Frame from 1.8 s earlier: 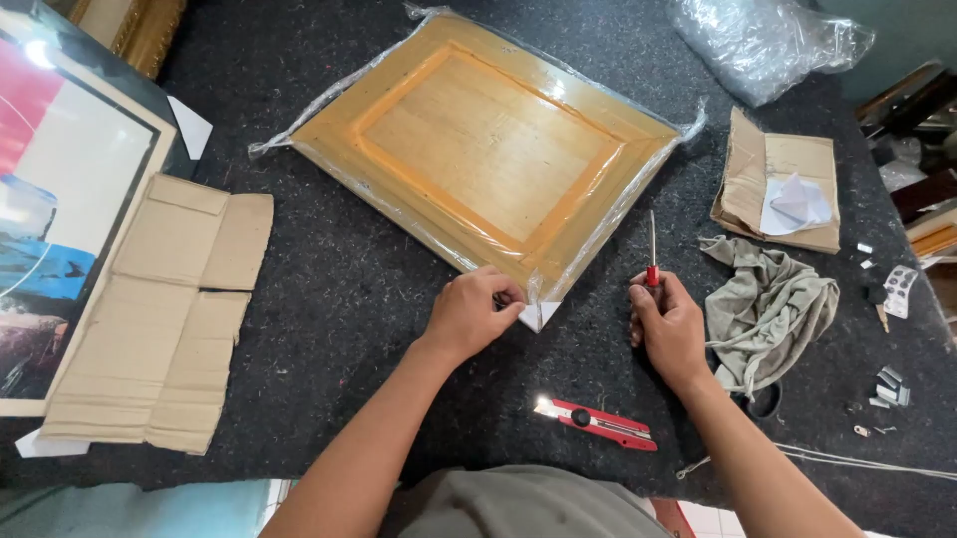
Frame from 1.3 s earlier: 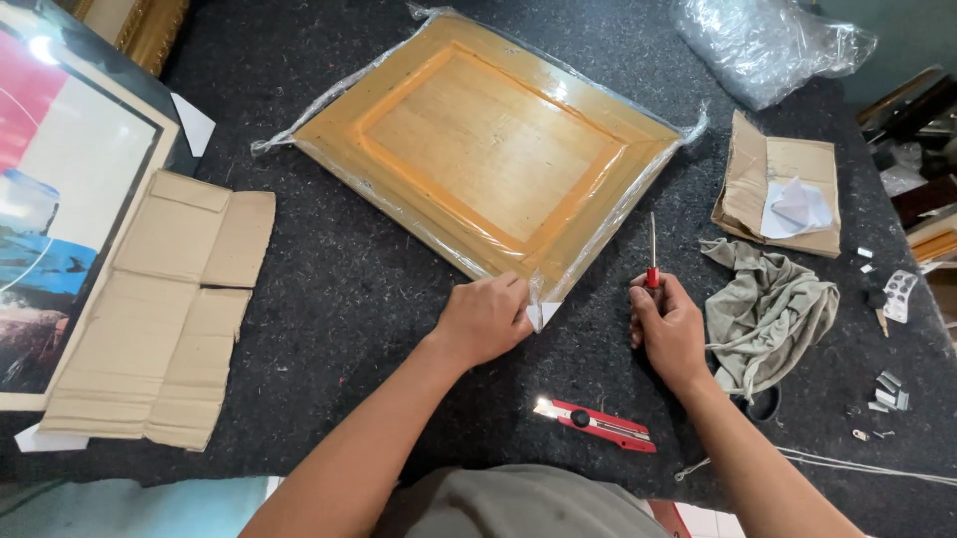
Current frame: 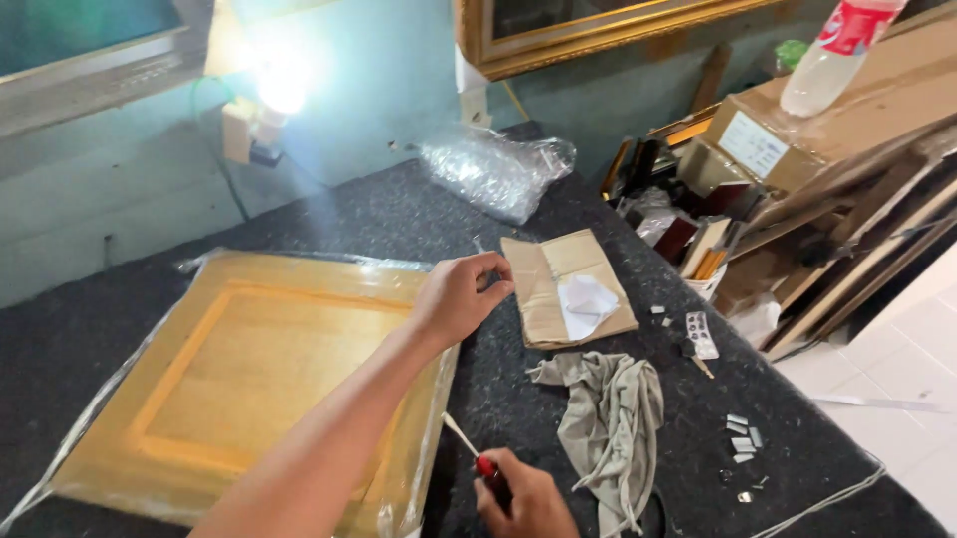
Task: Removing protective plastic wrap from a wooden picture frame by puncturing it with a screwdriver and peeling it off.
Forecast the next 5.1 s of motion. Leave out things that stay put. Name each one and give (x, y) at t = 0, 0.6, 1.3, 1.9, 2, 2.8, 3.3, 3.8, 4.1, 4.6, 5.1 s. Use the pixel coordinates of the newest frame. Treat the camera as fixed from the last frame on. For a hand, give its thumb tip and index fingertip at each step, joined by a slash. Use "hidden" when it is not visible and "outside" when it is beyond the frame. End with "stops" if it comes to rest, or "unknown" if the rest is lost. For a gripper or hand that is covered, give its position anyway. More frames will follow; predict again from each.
left hand: (511, 281)/(507, 289) (557, 258)/(558, 266) (361, 523)/(356, 517) outside outside outside outside outside outside outside outside

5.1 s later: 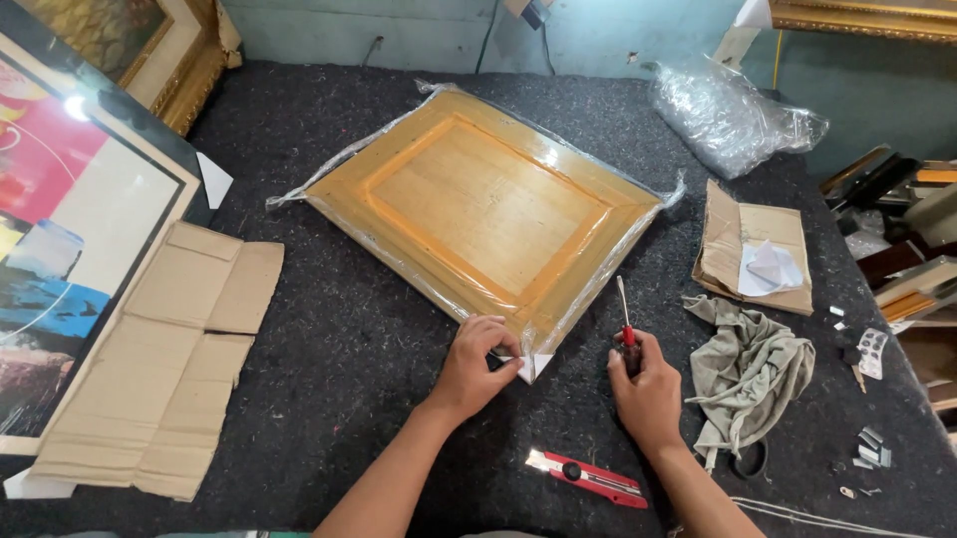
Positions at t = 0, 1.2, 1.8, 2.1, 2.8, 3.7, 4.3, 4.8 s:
left hand: (520, 363)/(516, 358) (520, 368)/(517, 363) (527, 367)/(521, 362) (525, 375)/(519, 368) (524, 369)/(520, 363) (520, 363)/(523, 357) (524, 361)/(518, 360) (521, 323)/(515, 322)

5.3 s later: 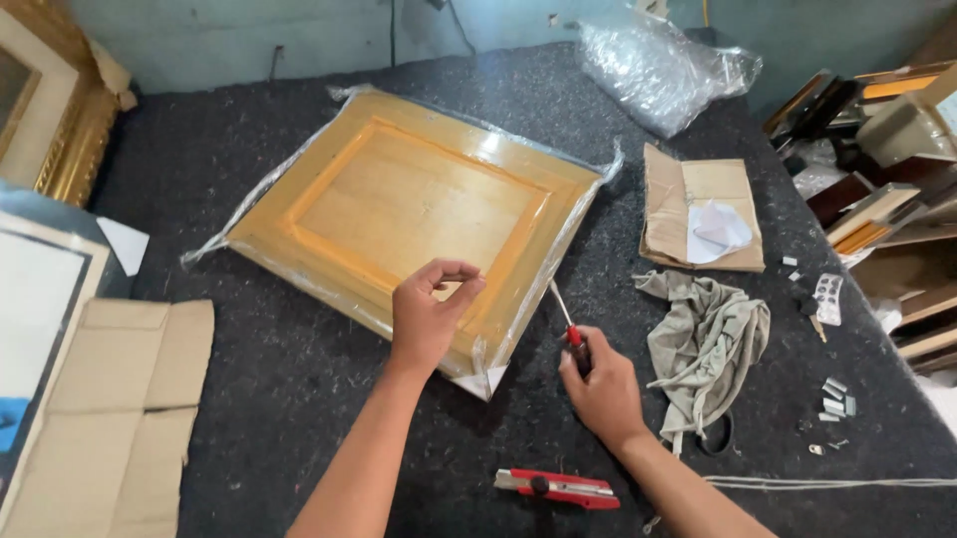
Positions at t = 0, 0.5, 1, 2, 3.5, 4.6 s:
red-handled screwdriver: (574, 336) (572, 337) (573, 342) (568, 340) (555, 381) (761, 185)
white paper corner protector: (483, 383) (483, 383) (485, 383) (488, 383) (521, 390) (717, 202)
left hand: (485, 285)/(477, 275) (671, 152)/(677, 153) (711, 147)/(726, 157) (493, 400)/(485, 376) (519, 438)/(514, 421) (465, 373)/(447, 344)
right hand: (567, 356)/(568, 339) (568, 354)/(567, 337) (575, 351)/(567, 333) (564, 361)/(564, 342) (531, 405)/(541, 400) (743, 196)/(766, 189)

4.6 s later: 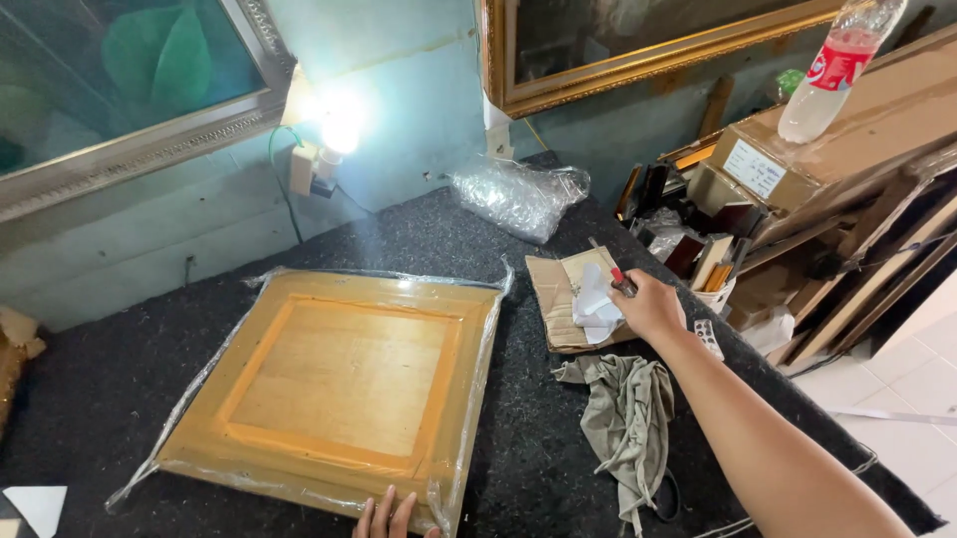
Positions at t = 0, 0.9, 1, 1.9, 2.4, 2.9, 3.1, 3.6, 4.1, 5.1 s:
plastic-wrapped wooden picture frame: (344, 381) (344, 381) (344, 381) (340, 395) (300, 432) (284, 468) (280, 470) (252, 497) stops
red-handled screwdriver: (619, 276) (602, 298) (593, 301) (457, 519) (492, 440) (454, 432) (514, 414) (482, 488) (493, 513) (494, 502)
white paper corner protector: (595, 296) (582, 309) (577, 308) (570, 322) stops
left hand: (434, 523)/(410, 497) (432, 525)/(410, 500) (432, 524)/(410, 500) (344, 529)/(298, 449) (378, 523)/(310, 495) outside outside (382, 518)/(355, 512) (494, 534)/(484, 482) (495, 536)/(479, 474)
right hand: (609, 290)/(625, 277) (572, 320)/(609, 295) (563, 327)/(598, 300) outside/(465, 489) (500, 467)/(504, 435) (467, 446)/(479, 431) (500, 430)/(519, 423) (493, 498)/(508, 500) (515, 526)/(507, 483) (509, 509)/(511, 476)

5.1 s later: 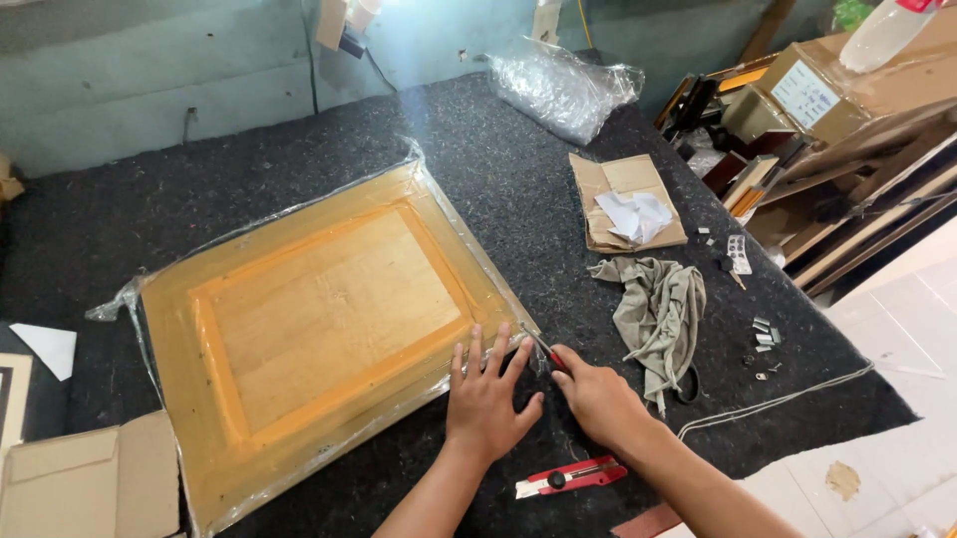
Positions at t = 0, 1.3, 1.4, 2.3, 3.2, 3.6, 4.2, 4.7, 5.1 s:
red-handled screwdriver: (556, 359) (566, 356) (567, 358) (584, 351) (621, 329) (621, 329) (621, 329) hidden hidden
right hand: (556, 373)/(552, 349) (564, 372)/(560, 357) (564, 372)/(562, 359) (582, 362)/(578, 353) (527, 319)/(528, 319) (522, 322)/(536, 329) (523, 324)/(516, 320) (530, 330)/(529, 327) (532, 324)/(525, 321)

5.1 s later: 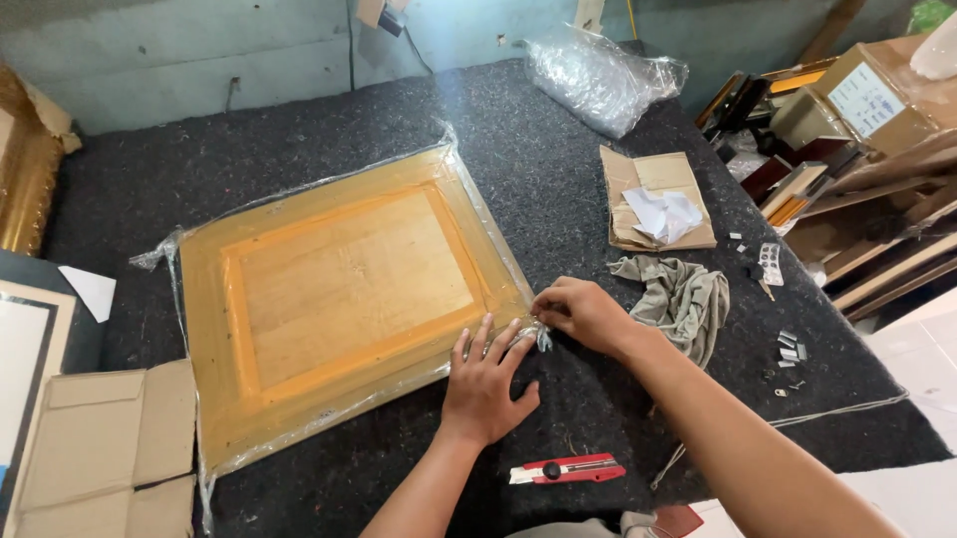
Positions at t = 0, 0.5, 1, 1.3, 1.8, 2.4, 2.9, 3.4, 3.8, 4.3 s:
right hand: (541, 316)/(534, 313) (532, 312)/(528, 311) (533, 314)/(532, 314) (536, 324)/(536, 320) (537, 320)/(538, 316) (521, 318)/(526, 309) (536, 314)/(533, 303) (535, 316)/(544, 311) (550, 289)/(556, 299) (630, 262)/(631, 286)

